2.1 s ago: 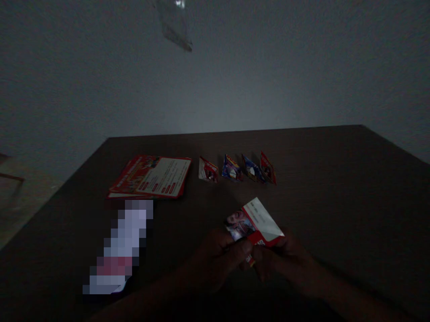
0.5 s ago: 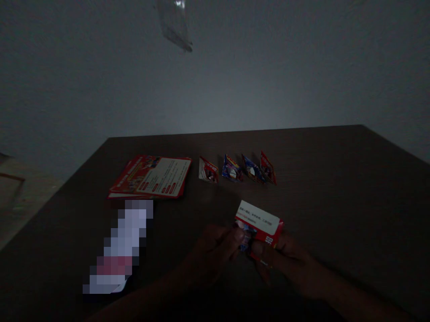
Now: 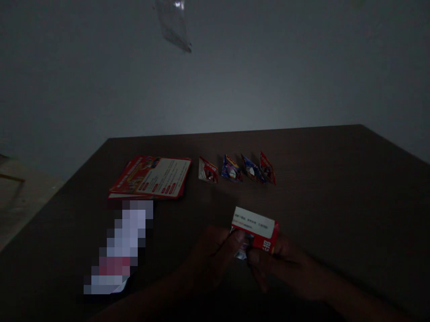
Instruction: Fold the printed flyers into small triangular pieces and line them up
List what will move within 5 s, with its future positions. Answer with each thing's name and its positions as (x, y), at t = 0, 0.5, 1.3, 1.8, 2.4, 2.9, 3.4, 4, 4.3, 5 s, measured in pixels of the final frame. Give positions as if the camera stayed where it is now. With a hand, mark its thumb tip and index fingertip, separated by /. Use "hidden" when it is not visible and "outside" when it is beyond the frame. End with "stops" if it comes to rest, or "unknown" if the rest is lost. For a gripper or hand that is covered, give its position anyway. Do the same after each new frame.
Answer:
folded red and white flyer: (254, 233) (254, 235) (253, 230) (258, 234) (261, 239) (262, 241) (257, 246) (249, 236) stops
left hand: (243, 234)/(245, 261) (245, 234)/(249, 258) (247, 240)/(245, 264) (244, 238)/(238, 271) (243, 235)/(239, 271) (246, 237)/(248, 268) (246, 235)/(247, 262) (232, 224)/(228, 243) (232, 230)/(229, 240) (243, 250)/(244, 238)
right hand: (251, 255)/(257, 280) (252, 259)/(260, 278) (252, 250)/(252, 264) (253, 255)/(249, 260) (255, 255)/(251, 267) (253, 260)/(253, 265) (253, 268)/(252, 266) (255, 236)/(255, 251) (254, 231)/(261, 248) (263, 235)/(261, 239)

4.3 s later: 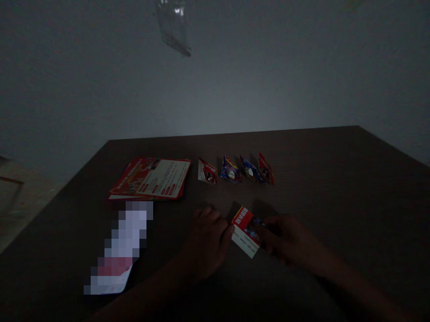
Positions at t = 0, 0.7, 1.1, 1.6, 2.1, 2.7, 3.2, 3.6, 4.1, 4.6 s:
left hand: (232, 227)/(229, 237) (243, 246)/(244, 235) (249, 255)/(246, 233) (247, 253)/(247, 234) (241, 244)/(247, 235) (243, 238)/(245, 236) (247, 241)/(243, 237) (249, 249)/(246, 235) (243, 248)/(250, 230) (246, 247)/(244, 233)
right hand: (253, 228)/(260, 244) (262, 231)/(260, 235) (264, 246)/(254, 234) (261, 245)/(256, 236) (264, 240)/(256, 237) (260, 246)/(252, 231) (258, 246)/(247, 233) (264, 244)/(251, 237) (267, 244)/(254, 238) (266, 237)/(254, 233)

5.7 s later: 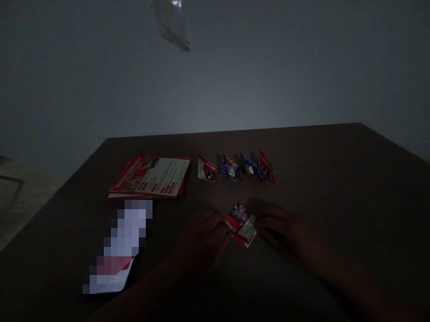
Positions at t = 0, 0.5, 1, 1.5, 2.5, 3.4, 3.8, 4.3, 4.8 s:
folded red and white flyer: (241, 225) (241, 226) (242, 227) (242, 227) (243, 229) (244, 234) (244, 235) stops

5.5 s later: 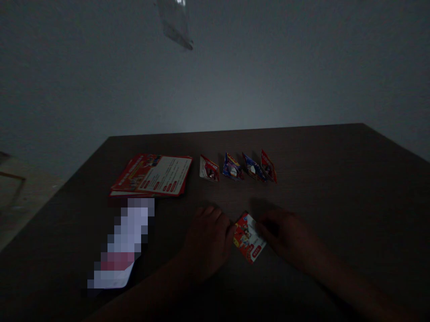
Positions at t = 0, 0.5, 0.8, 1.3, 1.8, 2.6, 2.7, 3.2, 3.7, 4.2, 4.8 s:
left hand: (234, 226)/(229, 233) (233, 227)/(229, 232) (234, 226)/(229, 231) (249, 253)/(254, 238) (249, 251)/(252, 234) stops

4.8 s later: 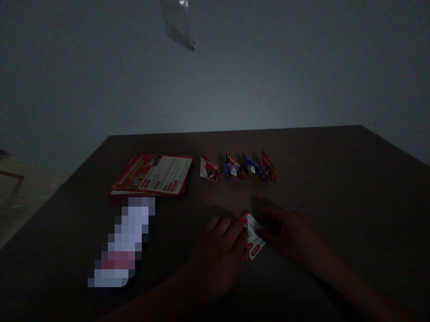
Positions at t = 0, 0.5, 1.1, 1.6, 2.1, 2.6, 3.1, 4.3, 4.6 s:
left hand: (248, 251)/(251, 236) (248, 251)/(250, 236) (247, 251)/(250, 236) (248, 251)/(251, 237) (248, 251)/(251, 236) (248, 251)/(252, 236) (246, 249)/(250, 240) (238, 234)/(236, 232) (237, 233)/(236, 231)
right hand: (260, 228)/(258, 225) (261, 230)/(257, 222) (267, 228)/(263, 223) (267, 230)/(264, 222) (267, 231)/(264, 224) (254, 231)/(247, 216) (252, 232)/(244, 216) (250, 230)/(244, 222) (251, 229)/(244, 207)

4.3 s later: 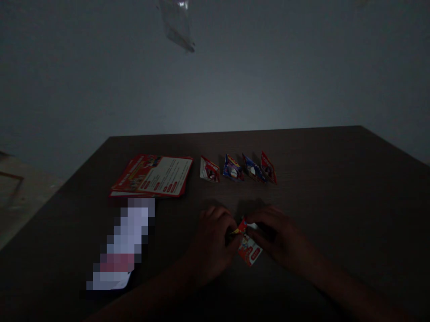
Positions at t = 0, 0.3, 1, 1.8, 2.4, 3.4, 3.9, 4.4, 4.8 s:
folded red and white flyer: (248, 241) (248, 240) (251, 245) (256, 241) (257, 236) (262, 232) (262, 229) stops
left hand: (239, 236)/(237, 234) (238, 234)/(237, 233) (242, 239)/(242, 234) (250, 246)/(250, 242) (248, 239)/(246, 243) (245, 235)/(243, 241) (239, 233)/(238, 231) (240, 231)/(234, 236) (239, 230)/(234, 230)
right hand: (251, 232)/(245, 224) (252, 231)/(245, 209) (255, 231)/(249, 213) (251, 234)/(248, 221) (252, 230)/(251, 216) (257, 225)/(260, 210) (259, 221)/(264, 207) (258, 222)/(266, 211) (259, 221)/(267, 211)

